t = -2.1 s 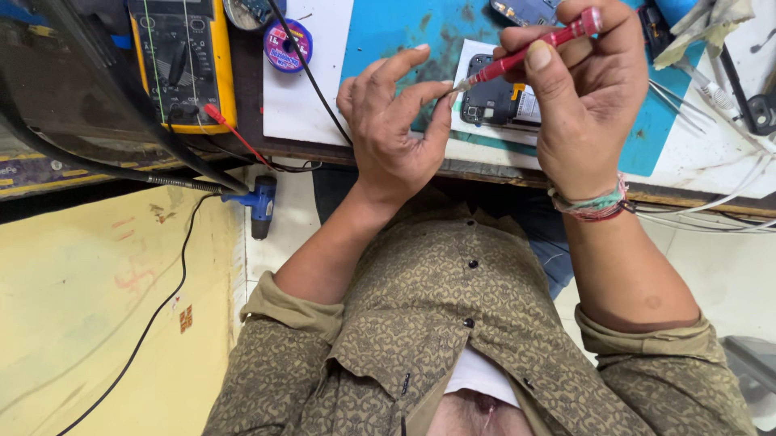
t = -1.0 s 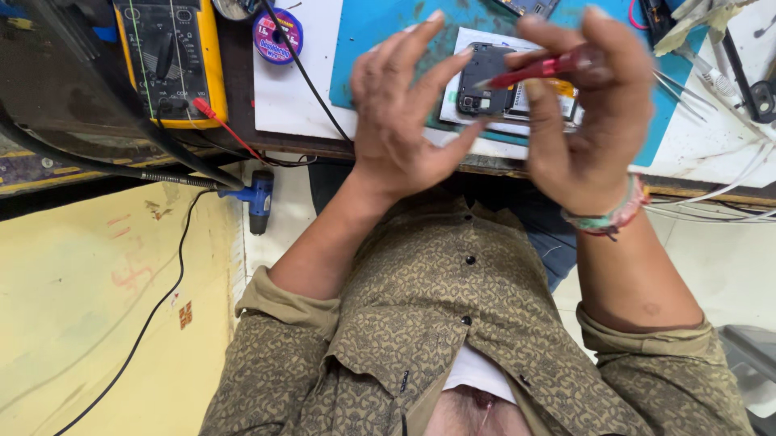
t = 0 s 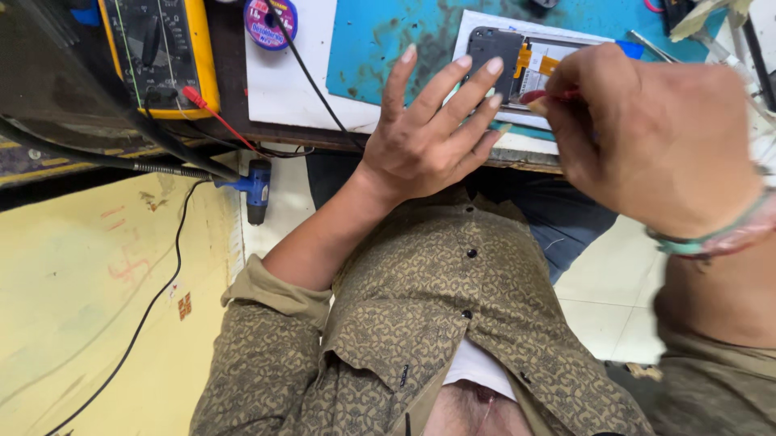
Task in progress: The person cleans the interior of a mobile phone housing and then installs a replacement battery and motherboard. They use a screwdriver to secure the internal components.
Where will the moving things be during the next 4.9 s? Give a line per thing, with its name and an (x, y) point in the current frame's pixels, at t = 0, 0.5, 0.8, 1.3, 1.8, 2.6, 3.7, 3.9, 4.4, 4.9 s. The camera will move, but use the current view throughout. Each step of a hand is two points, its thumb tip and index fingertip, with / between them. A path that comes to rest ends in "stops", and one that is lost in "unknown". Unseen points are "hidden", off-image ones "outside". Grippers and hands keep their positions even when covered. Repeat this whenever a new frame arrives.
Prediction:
red precision screwdriver: (552, 96) (528, 101) (543, 84) (570, 53) (484, 36) (509, 74) (565, 52) (548, 60) (542, 66) (544, 65)
left hand: (484, 133)/(487, 101) (490, 130)/(484, 111) (491, 130)/(483, 112) (479, 132)/(476, 102) (419, 93)/(401, 40) (450, 90)/(443, 81) (477, 127)/(472, 88) stops
right hand: (544, 101)/(576, 82) (546, 104)/(583, 97) (537, 105)/(585, 99) (545, 61)/(567, 64) (480, 39)/(516, 21) (506, 78)/(544, 49) (584, 57)/(597, 26) (569, 64)/(573, 42) (553, 67)/(586, 66) (563, 73)/(590, 60)

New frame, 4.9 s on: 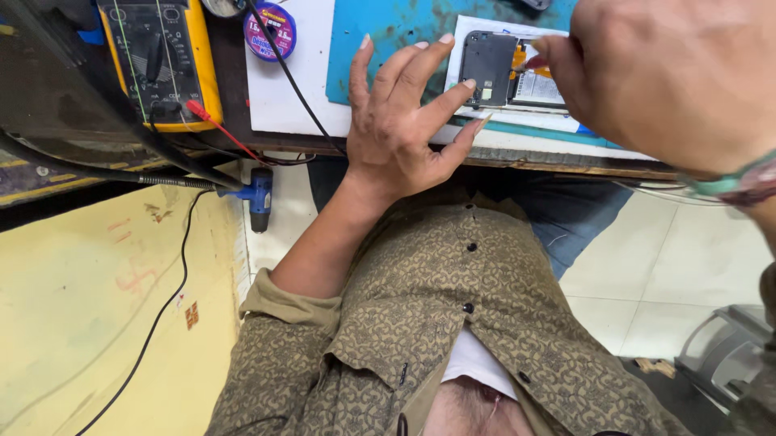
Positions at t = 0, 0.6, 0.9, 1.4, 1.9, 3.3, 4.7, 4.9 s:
red precision screwdriver: (537, 62) (614, 52) (647, 47) (695, 41) (635, 110) (631, 103) (600, 125) (593, 122)
opened smartphone with battery: (531, 74) (531, 74) (531, 74) (521, 86) (511, 80) (517, 77) stops
left hand: (472, 124)/(468, 87) (479, 124)/(472, 85) (515, 133)/(511, 63) (525, 125)/(542, 31) (543, 134)/(548, 90) (540, 137)/(548, 88) (540, 139)/(551, 92) (544, 152)/(558, 90)
right hand: (556, 69)/(582, 55) (629, 22)/(631, 31) (724, 52)/(718, 62) (680, 48)/(690, 46) (600, 93)/(612, 84) (590, 99)/(597, 90) (571, 110)/(583, 65) (568, 116)/(582, 64)

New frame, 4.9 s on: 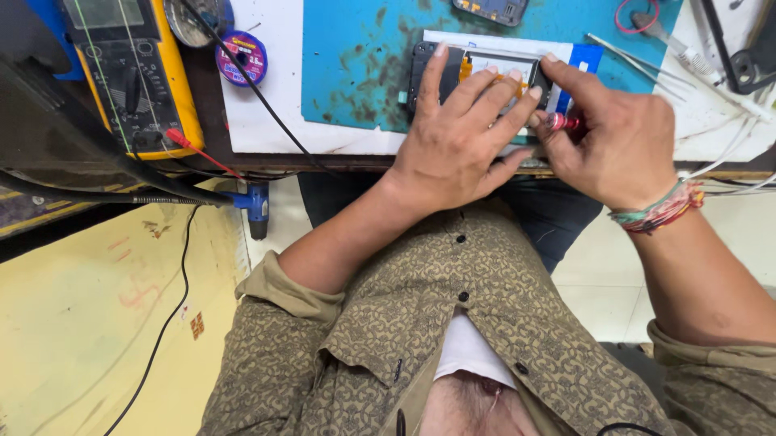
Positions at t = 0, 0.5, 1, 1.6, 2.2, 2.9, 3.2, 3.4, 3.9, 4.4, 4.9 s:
red precision screwdriver: (565, 122) (511, 2) (423, 30) (594, 85) (584, 101) (578, 121) (571, 118) (571, 123) (560, 128) (617, 70) (597, 74)
left hand: (521, 155)/(528, 93) (535, 154)/(532, 93) (532, 161)/(531, 91) (506, 125)/(493, 103) (499, 127)/(494, 114) (499, 127)/(491, 117) (500, 128)/(492, 117) (499, 128)/(494, 116) (506, 133)/(499, 114) (527, 153)/(527, 102) (528, 152)/(527, 103)
right hand: (540, 118)/(548, 67) (495, 17)/outside (432, 32)/outside (611, 77)/(662, 45) (590, 104)/(647, 75) (581, 123)/(638, 107) (577, 120)/(633, 105) (574, 126)/(625, 105) (579, 127)/(618, 96) (636, 70)/(678, 37) (606, 64)/(637, 40)

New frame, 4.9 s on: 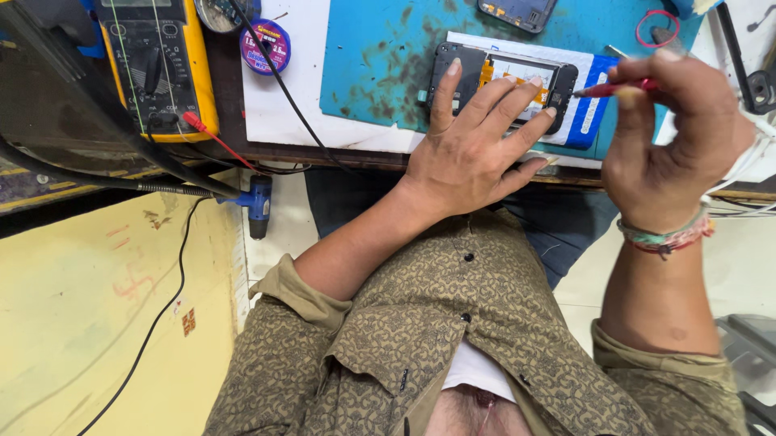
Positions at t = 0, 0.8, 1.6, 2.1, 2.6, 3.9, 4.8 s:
red precision screwdriver: (618, 88) (608, 84) (615, 80) (576, 51) (445, 35) (590, 134) (616, 127)
left hand: (542, 161)/(545, 112) (539, 160)/(545, 110) (538, 159)/(544, 110) (540, 162)/(547, 113) (536, 165)/(539, 106) (519, 136)/(517, 121) (535, 147)/(528, 111)
right hand: (628, 79)/(662, 57) (616, 83)/(645, 65) (613, 77)/(646, 83) (547, 63)/(558, 52) (463, 43)/(471, 23) (594, 138)/(642, 107) (614, 123)/(639, 110)

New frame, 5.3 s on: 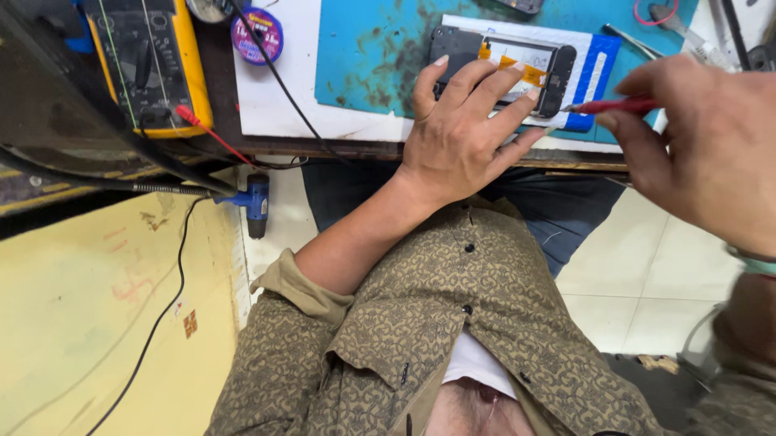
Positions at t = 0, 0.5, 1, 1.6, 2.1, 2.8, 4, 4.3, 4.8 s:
red precision screwdriver: (618, 107) (614, 105) (598, 109) (607, 103) (592, 111) (437, 16) (542, 56) (541, 59) (510, 77)
left hand: (535, 133)/(528, 97) (537, 130)/(530, 93) (538, 129)/(531, 93) (538, 130)/(530, 92) (541, 133)/(535, 92) (449, 95)/(385, 27) (455, 86)/(452, 73) (451, 86)/(452, 72) (461, 97)/(451, 71)
right hand: (613, 111)/(639, 106) (608, 117)/(631, 107) (605, 111)/(632, 111) (603, 112)/(629, 110) (603, 102)/(637, 106) (449, 12)/(455, 6) (548, 58)/(592, 22) (546, 62)/(592, 29) (514, 79)/(545, 30)

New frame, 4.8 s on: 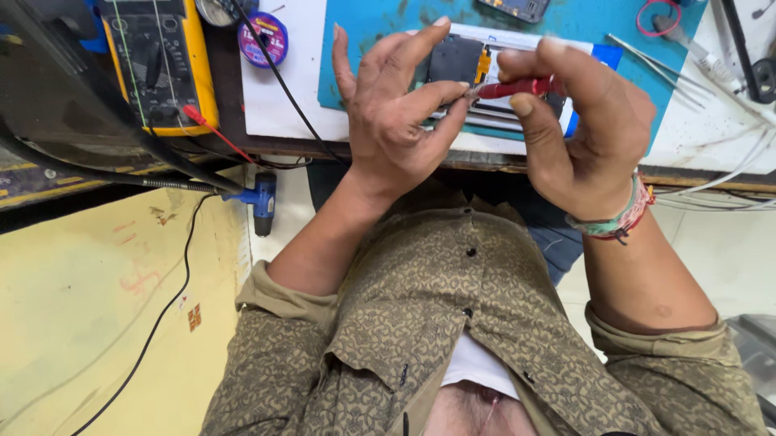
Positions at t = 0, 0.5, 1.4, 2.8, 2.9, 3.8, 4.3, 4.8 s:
red precision screwdriver: (519, 87) (465, 72) hidden hidden hidden (481, 40) (493, 60) (488, 76)
opened smartphone with battery: (497, 80) (497, 80) (443, 92) (492, 88) (506, 91) (491, 90) stops
left hand: (469, 106)/(461, 80) (485, 124)/(405, 19) (473, 116)/(416, 21) (484, 118)/(423, 36) (500, 127)/(442, 41) (431, 84)/(406, 58) (430, 91)/(423, 79) (457, 113)/(439, 79)
right hand: (522, 89)/(554, 43) (474, 68)/(474, 35) (445, 62)/(462, 40) unknown

